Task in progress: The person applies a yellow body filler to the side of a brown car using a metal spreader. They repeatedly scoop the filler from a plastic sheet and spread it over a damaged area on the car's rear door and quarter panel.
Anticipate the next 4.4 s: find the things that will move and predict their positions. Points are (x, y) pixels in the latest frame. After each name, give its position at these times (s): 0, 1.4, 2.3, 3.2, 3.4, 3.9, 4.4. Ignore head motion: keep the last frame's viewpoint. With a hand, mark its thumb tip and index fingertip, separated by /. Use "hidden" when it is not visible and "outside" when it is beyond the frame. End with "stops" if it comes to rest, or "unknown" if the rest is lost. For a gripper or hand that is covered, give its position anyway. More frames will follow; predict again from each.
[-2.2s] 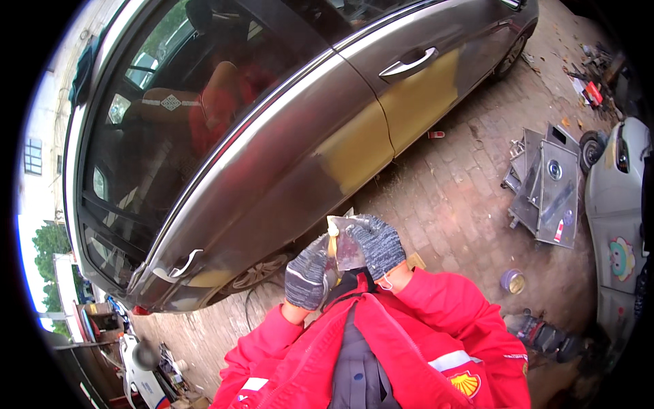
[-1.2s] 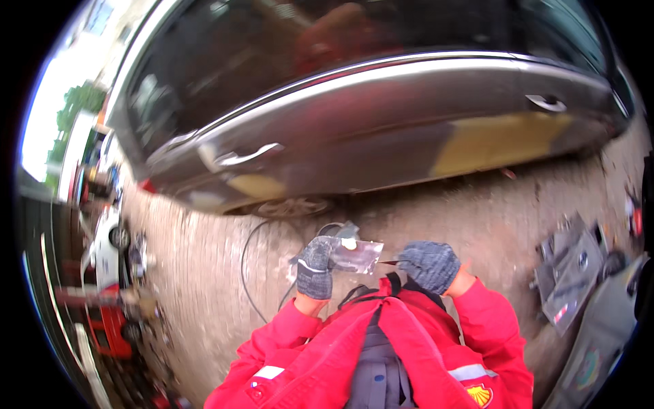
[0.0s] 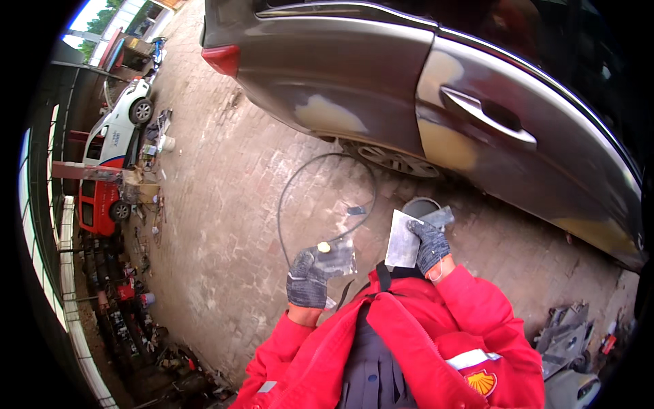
metal palette knife with yellow filler: (332, 259) (277, 186) (340, 134) (345, 138) (346, 141) (347, 146) (349, 147)
flat metal spreader: (405, 239) (295, 196) (419, 168) (457, 75) (453, 82) (450, 62) (450, 69)
left hand: (306, 256)/(324, 248) (260, 187)/(272, 185) (317, 120)/(331, 117) (327, 119)/(336, 124) (328, 120)/(337, 126) (328, 129)/(337, 131) (328, 131)/(340, 132)
right hand: (411, 227)/(407, 223) (286, 216)/(276, 200) (417, 186)/(421, 170) (438, 91)/(437, 71) (432, 98)/(431, 79) (437, 78)/(434, 59) (432, 87)/(430, 70)

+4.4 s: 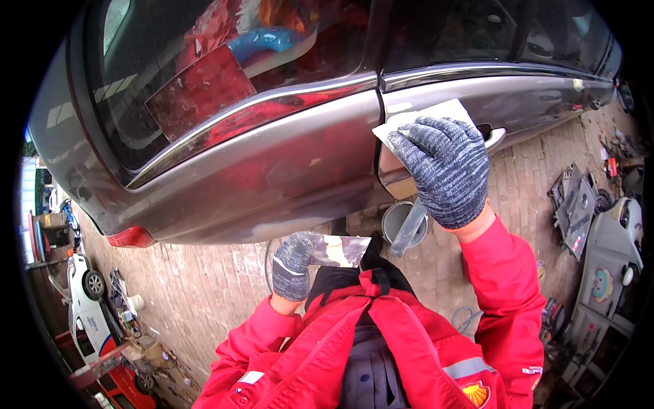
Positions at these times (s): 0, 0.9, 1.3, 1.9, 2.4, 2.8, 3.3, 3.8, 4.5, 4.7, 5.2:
metal palette knife with yellow filler: (336, 251) (336, 253) (336, 254) (336, 253) (338, 253) (337, 255) (337, 254) (331, 212) (338, 203) (304, 198) (323, 214)
flat metal spreader: (422, 126) (418, 122) (414, 136) (417, 119) (410, 152) (402, 123) (408, 145) (412, 153) (385, 215) (425, 146) (419, 123)
left hand: (304, 250)/(315, 241) (310, 251)/(317, 245) (305, 251)/(316, 245) (308, 248)/(318, 246) (307, 247)/(317, 245) (307, 249)/(317, 247) (307, 250)/(319, 247) (305, 229)/(307, 213) (305, 220)/(308, 200) (273, 219)/(274, 197) (291, 228)/(293, 216)
right hand: (412, 162)/(400, 141) (408, 159)/(396, 132) (400, 168)/(387, 150) (403, 154)/(393, 130) (396, 185)/(384, 172) (391, 160)/(374, 141) (402, 181)/(388, 164) (404, 183)/(389, 166) (380, 257)/(356, 243) (417, 181)/(401, 159) (408, 156)/(395, 136)

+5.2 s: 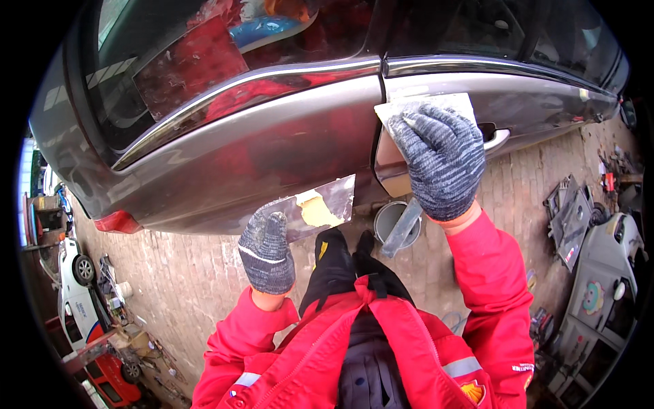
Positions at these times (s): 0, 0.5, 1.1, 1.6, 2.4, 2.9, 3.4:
metal palette knife with yellow filler: (315, 209) (328, 212) (327, 214) (335, 219) (337, 221) (313, 217) (321, 217)
flat metal spreader: (425, 117) (421, 154) (420, 130) (429, 118) (442, 162) (420, 212) (446, 184)
left hand: (279, 221)/(282, 208) (290, 232)/(295, 210) (291, 231)/(297, 213) (298, 235)/(306, 218) (302, 231)/(306, 216) (269, 198)/(277, 188) (283, 175)/(306, 177)
right hand: (411, 151)/(399, 127) (410, 190)/(395, 171) (405, 163)/(391, 145) (418, 154)/(408, 130) (433, 201)/(420, 186) (432, 230)/(439, 207) (455, 176)/(460, 165)

